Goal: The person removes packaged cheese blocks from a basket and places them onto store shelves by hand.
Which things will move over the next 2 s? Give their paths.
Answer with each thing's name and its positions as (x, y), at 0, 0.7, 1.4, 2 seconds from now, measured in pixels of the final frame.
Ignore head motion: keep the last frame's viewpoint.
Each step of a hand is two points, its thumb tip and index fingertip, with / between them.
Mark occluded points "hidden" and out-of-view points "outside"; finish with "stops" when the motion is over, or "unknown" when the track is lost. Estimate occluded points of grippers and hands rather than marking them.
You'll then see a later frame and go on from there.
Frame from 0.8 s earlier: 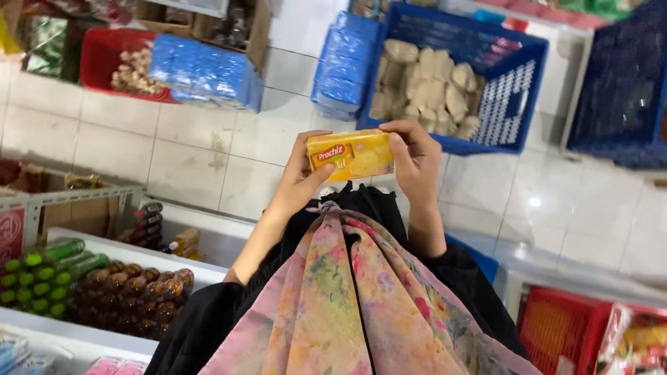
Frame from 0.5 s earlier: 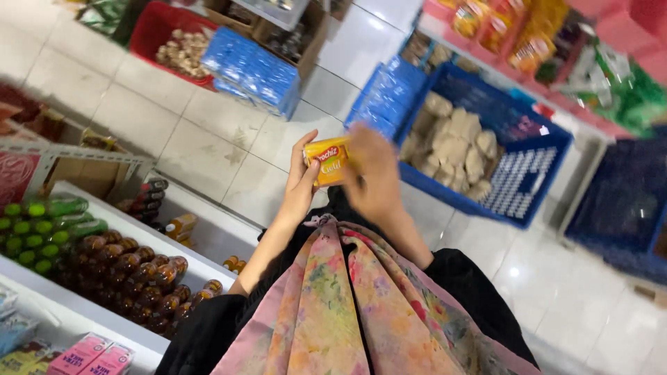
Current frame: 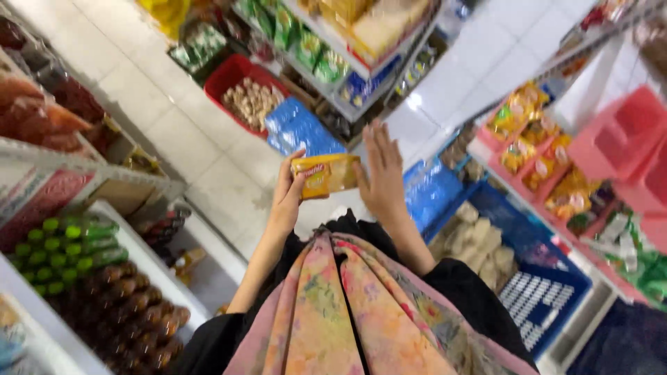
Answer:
yellow Prochiz Gold cheese block: (326, 174) (302, 61) outside outside
left hand: (301, 173)/(302, 150) (281, 68)/(288, 48) outside outside
right hand: (353, 162)/(362, 128) (328, 79)/(334, 63) outside outside

